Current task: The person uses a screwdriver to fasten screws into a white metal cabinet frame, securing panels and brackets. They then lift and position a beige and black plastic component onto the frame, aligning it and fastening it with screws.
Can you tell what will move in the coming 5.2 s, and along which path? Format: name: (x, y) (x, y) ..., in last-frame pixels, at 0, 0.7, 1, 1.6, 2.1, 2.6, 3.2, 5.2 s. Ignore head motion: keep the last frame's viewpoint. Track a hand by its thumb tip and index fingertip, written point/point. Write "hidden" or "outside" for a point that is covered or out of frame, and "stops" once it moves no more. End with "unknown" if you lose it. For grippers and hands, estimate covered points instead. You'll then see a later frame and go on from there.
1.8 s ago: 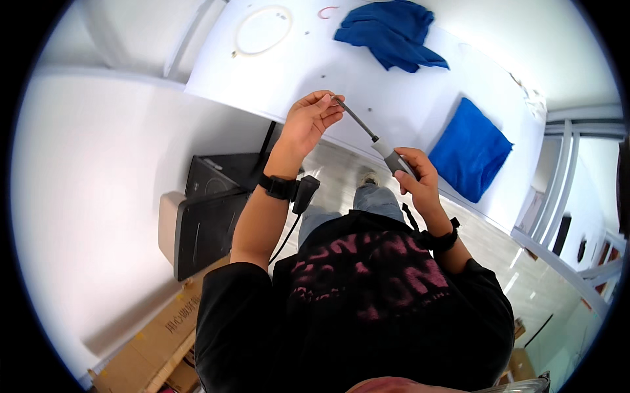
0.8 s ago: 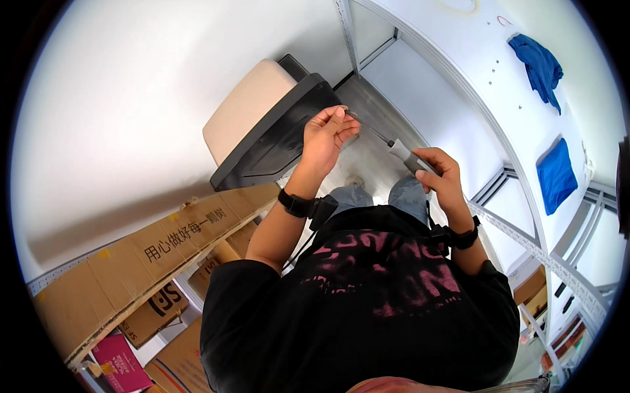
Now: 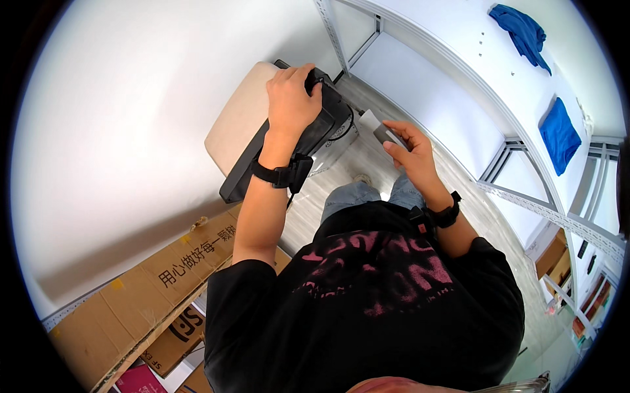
grey-handled screwdriver: (371, 121) (372, 110) (374, 110) (372, 110) (372, 108) (369, 111) (371, 108) (525, 141)
left hand: (317, 84)/(313, 67) (316, 82)/(311, 66) (317, 82)/(313, 67) (317, 81)/(314, 65) (317, 81)/(313, 65) (316, 82)/(313, 67) (316, 79)/(312, 65) (505, 79)/(503, 70)
right hand: (387, 146)/(385, 124) (402, 132)/(414, 114) (400, 135)/(421, 114) (402, 136)/(422, 115) (398, 134)/(422, 111) (396, 137)/(407, 119) (397, 132)/(407, 126) (532, 164)/(525, 157)

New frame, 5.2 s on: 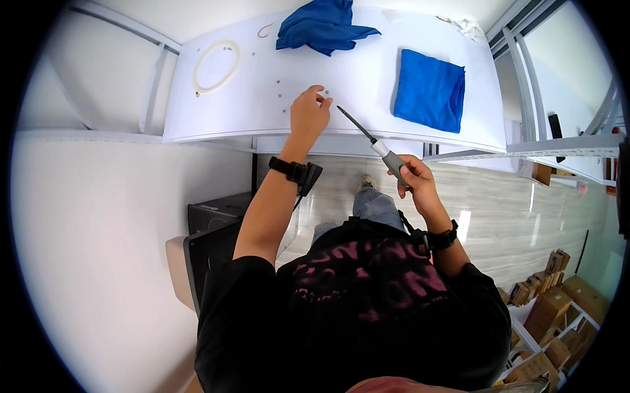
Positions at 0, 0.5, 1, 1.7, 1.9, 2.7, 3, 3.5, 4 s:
grey-handled screwdriver: (381, 148) (370, 137) (314, 171) (289, 234) (281, 236) (259, 235) stops
small metal screw: (327, 92) (313, 108) (255, 172) (251, 237) (239, 235) hidden hidden hidden hidden
left hand: (328, 102)/(323, 94) (305, 107)/(311, 107) (251, 173)/(256, 170) (249, 236)/(255, 232) (249, 246)/(252, 242) (219, 229)/(218, 230) (220, 228)/(218, 228) stops
right hand: (403, 166)/(393, 163) (393, 148)/(384, 139) (341, 169)/(331, 164) (304, 237)/(301, 228) (296, 240)/(294, 234) (273, 242)/(273, 232) (271, 244)/(267, 231) (276, 235)/(280, 222) (276, 233)/(278, 221)

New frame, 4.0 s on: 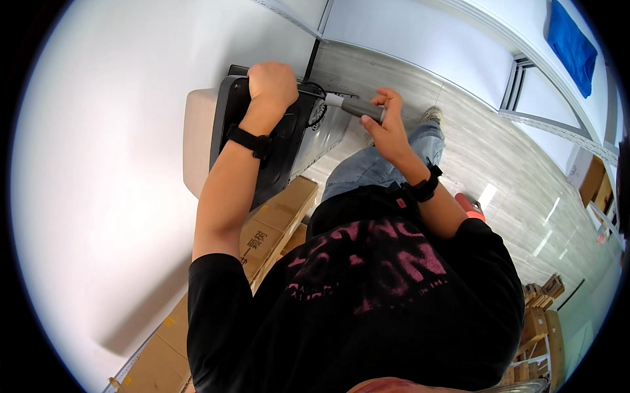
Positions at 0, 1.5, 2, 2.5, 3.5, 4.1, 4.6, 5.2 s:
grey-handled screwdriver: (335, 100) (425, 75) (514, 51) (509, 23) (365, 147) (292, 231) (288, 227) (277, 226)
small metal screw: outside outside outside outside (284, 164) (229, 218) (230, 215) hidden
left hand: (283, 84)/(280, 85) (341, 49)/(335, 45) outside outside (276, 159)/(287, 151) (264, 368)/(248, 375) (223, 249)/(196, 248) (230, 211)/(214, 205)
right hand: (370, 107)/(374, 94) (457, 106)/(450, 96) (526, 85)/(517, 59) (529, 59)/(516, 30) (404, 153)/(374, 135) (314, 247)/(298, 227) (310, 243)/(295, 225) (302, 243)/(287, 226)

